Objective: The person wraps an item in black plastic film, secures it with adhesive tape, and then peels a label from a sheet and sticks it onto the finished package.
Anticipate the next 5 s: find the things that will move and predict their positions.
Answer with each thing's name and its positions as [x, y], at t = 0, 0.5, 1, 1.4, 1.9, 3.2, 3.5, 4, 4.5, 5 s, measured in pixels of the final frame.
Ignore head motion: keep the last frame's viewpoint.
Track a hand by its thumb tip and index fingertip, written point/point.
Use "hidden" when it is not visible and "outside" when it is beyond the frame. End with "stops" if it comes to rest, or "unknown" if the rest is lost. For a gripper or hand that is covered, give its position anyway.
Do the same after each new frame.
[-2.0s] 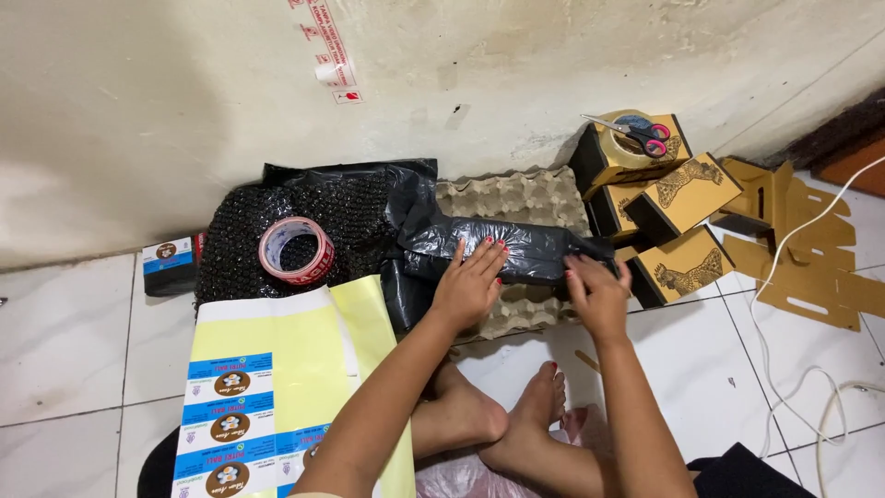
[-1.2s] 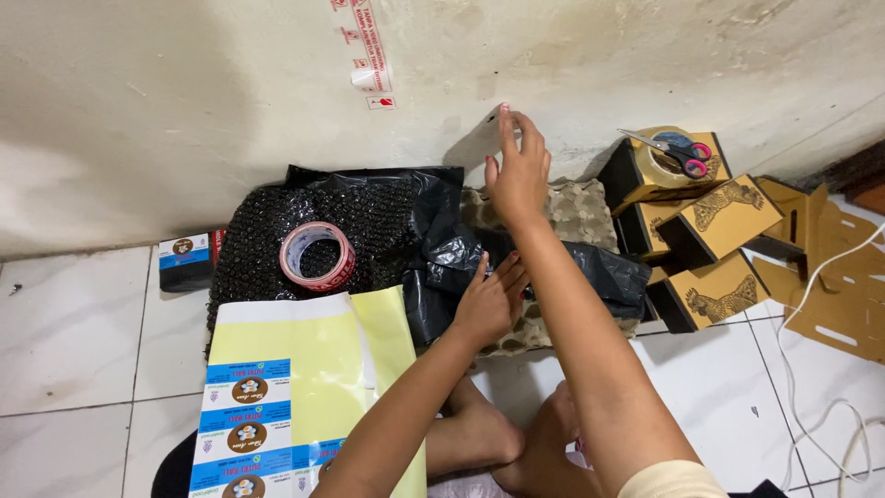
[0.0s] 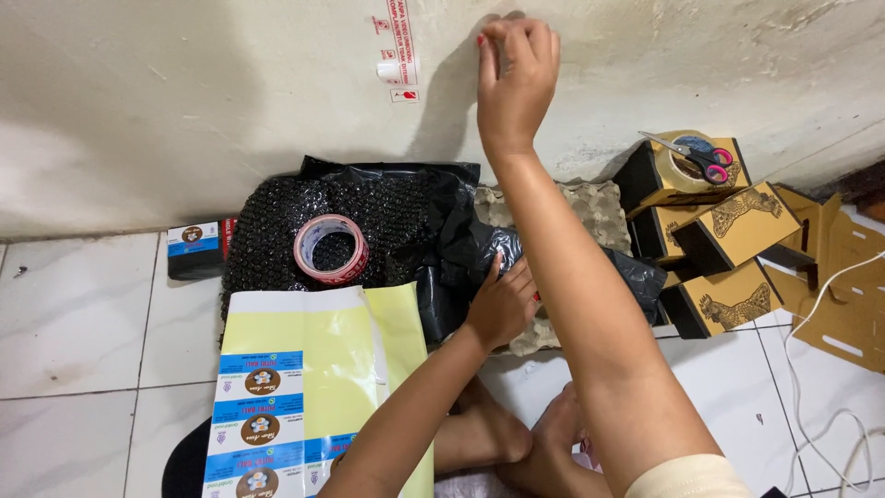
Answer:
black plastic-wrapped package: [556, 271] [550, 268] [541, 268] [554, 265] [558, 266] [557, 268] [555, 266] [555, 266] [566, 266] [607, 253]
small piece of clear tape: [503, 25] [497, 19] [579, 115] [599, 271] [566, 284] hidden hidden hidden hidden hidden
left hand: [529, 298]/[545, 275] [531, 296]/[546, 270] [532, 298]/[547, 269] [536, 294]/[553, 264] [536, 294]/[554, 264] [536, 300]/[560, 270] [537, 297]/[559, 269] [537, 297]/[559, 269] [547, 305]/[565, 267] [584, 327]/[553, 250]
right hand: [486, 34]/[486, 33] [477, 36]/[493, 30] [568, 110]/[567, 111] [599, 275]/[600, 276] [564, 291]/[563, 291] [545, 327]/[548, 295] [542, 332]/[548, 312] [601, 282]/[587, 295] [602, 266]/[598, 280] [683, 282]/[652, 292]

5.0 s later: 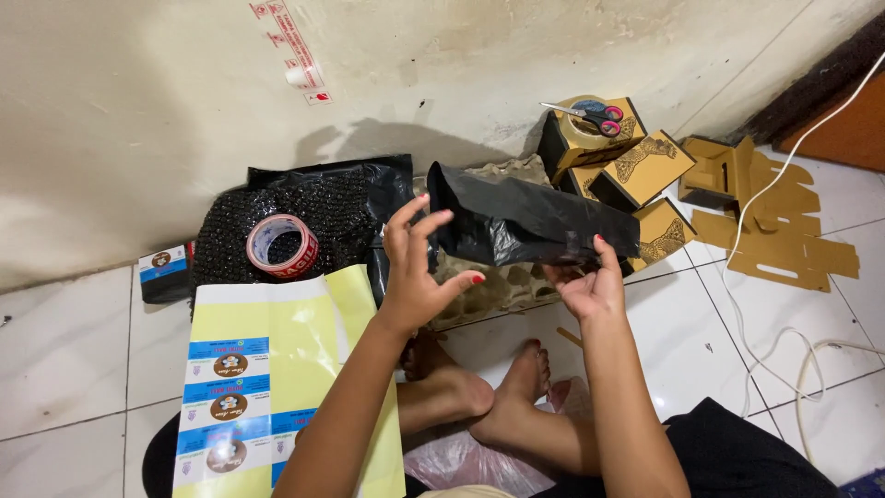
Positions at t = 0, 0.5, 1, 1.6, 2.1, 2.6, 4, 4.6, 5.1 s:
black plastic-wrapped package: [532, 221] [559, 236] [535, 244] [526, 248] [520, 211] [485, 239] [432, 194] [417, 193] [411, 192]
left hand: [486, 277]/[449, 214] [384, 241]/[383, 243] [532, 279]/[498, 185] [513, 309]/[471, 228] [509, 268]/[490, 239] [503, 283]/[468, 270] [439, 199]/[418, 187] [417, 185]/[395, 192] [419, 204]/[391, 192]
right hand: [597, 235]/[580, 251] [606, 234]/[617, 235] [524, 286]/[581, 210] [518, 248]/[530, 232] [558, 234]/[580, 197] [500, 280]/[509, 275] [539, 291]/[536, 293] [484, 296]/[488, 279] [519, 264]/[520, 252]

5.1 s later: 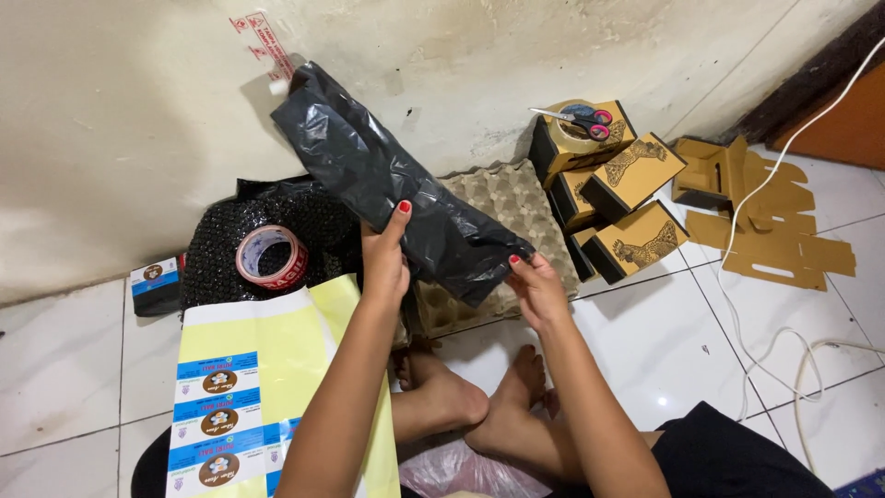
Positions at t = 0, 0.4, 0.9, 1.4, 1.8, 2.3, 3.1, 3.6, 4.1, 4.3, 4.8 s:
black plastic-wrapped package: [401, 190] [460, 208] [486, 238] [485, 237] [475, 245] [475, 248] [478, 243] [486, 241] [482, 245] [483, 249] [485, 254]
left hand: [407, 201]/[380, 190] [471, 270]/[433, 204] [472, 276]/[433, 212] [469, 267]/[436, 240] [469, 269]/[446, 245] [467, 271]/[449, 249] [476, 268]/[456, 249] [473, 265]/[455, 245] [469, 261]/[459, 246] [468, 261]/[466, 250] [472, 253]/[470, 252]
right hand: [511, 260]/[512, 249] [498, 266]/[524, 194] [487, 274]/[508, 216] [493, 278]/[522, 247] [484, 279]/[497, 245] [501, 268]/[502, 241] [499, 258]/[504, 254] [512, 295]/[520, 247] [493, 263]/[497, 251] [495, 263]/[499, 254] [500, 251]/[500, 249]

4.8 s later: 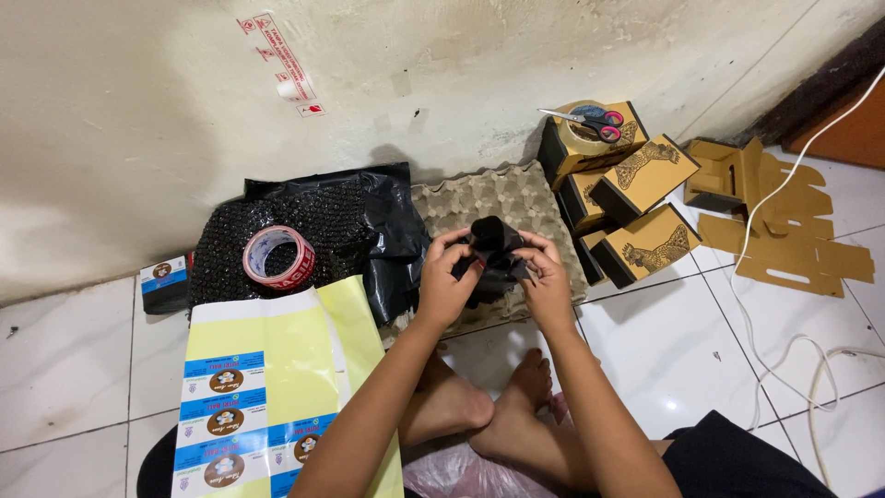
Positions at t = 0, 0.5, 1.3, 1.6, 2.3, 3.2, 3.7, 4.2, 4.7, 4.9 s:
left hand: [480, 259]/[478, 258] [479, 258]/[473, 232] [482, 254]/[483, 230] [484, 253]/[479, 225] [487, 251]/[478, 225] [475, 229]/[479, 218] [472, 232]/[481, 226] [484, 240]/[476, 204] [476, 239]/[482, 225] [474, 238]/[482, 227]
right hand: [509, 257]/[508, 255] [501, 258]/[515, 224] [504, 243]/[507, 246] [493, 253]/[491, 234] [498, 308]/[485, 211] [508, 226]/[507, 215] [517, 230]/[503, 225] [497, 237]/[494, 222] [495, 238]/[497, 227] [496, 238]/[496, 231]

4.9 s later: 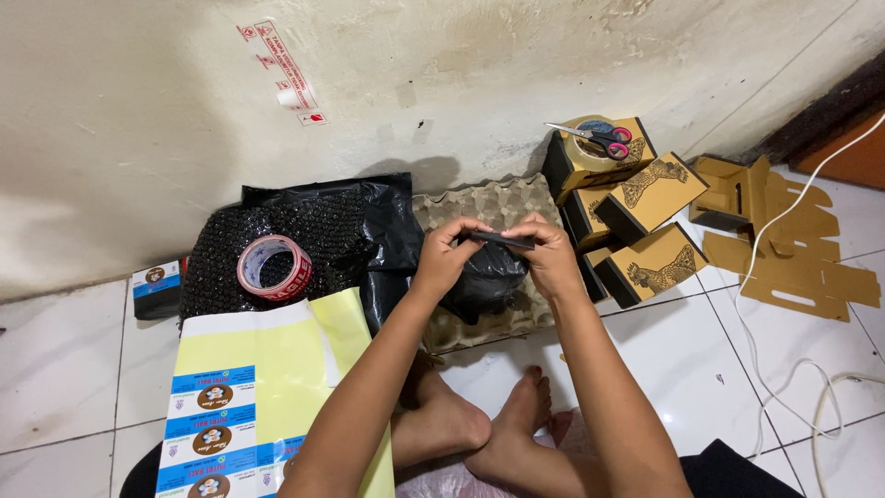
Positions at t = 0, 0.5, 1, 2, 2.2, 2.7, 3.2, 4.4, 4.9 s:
left hand: [481, 237]/[490, 226] [496, 252]/[484, 223] [488, 249]/[484, 234] [473, 246]/[481, 232] [472, 248]/[481, 235] [462, 248]/[480, 248] [477, 265]/[474, 252] [480, 266]/[490, 250] [476, 267]/[490, 255]
right hand: [503, 238]/[503, 232] [504, 237]/[506, 250] [499, 256]/[501, 217] [512, 245]/[508, 234] [514, 245]/[506, 236] [513, 247]/[505, 245] [505, 269]/[507, 235] [507, 259]/[511, 255] [509, 258]/[506, 251]

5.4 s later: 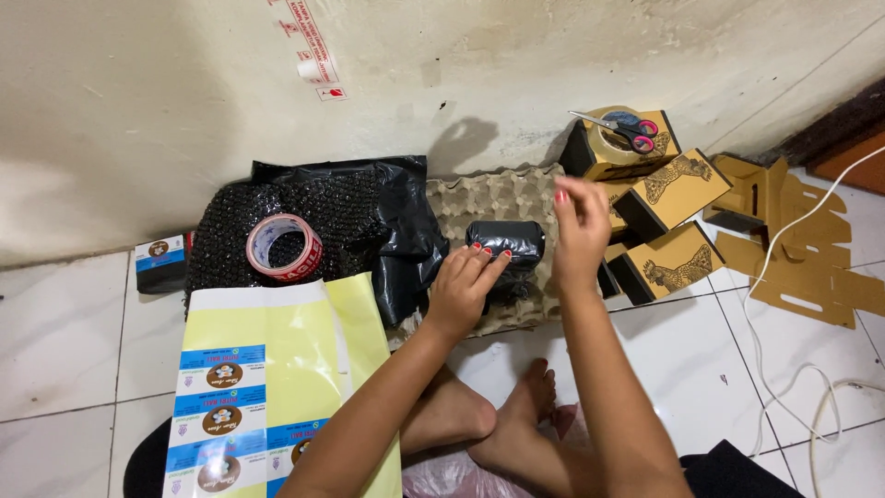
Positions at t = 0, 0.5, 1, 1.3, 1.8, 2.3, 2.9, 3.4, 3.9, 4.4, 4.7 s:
small piece of clear tape: hidden hidden hidden hidden [504, 189] [535, 280] [530, 268] [526, 267] [526, 263] stops
left hand: [490, 266]/[508, 255] [488, 275]/[509, 260] [485, 274]/[509, 258] [494, 271]/[509, 260] [499, 271]/[514, 257] [505, 265]/[521, 254] [511, 269]/[515, 261] [513, 268]/[513, 262] [514, 273]/[519, 267] [516, 272]/[521, 275] [517, 274]/[520, 276]
right hand: [560, 192]/[555, 180] [504, 31]/[498, 9] outside outside [506, 184]/[507, 187] [540, 267]/[538, 268] [538, 255]/[535, 258] [536, 248]/[530, 254] [532, 253]/[528, 255] stops

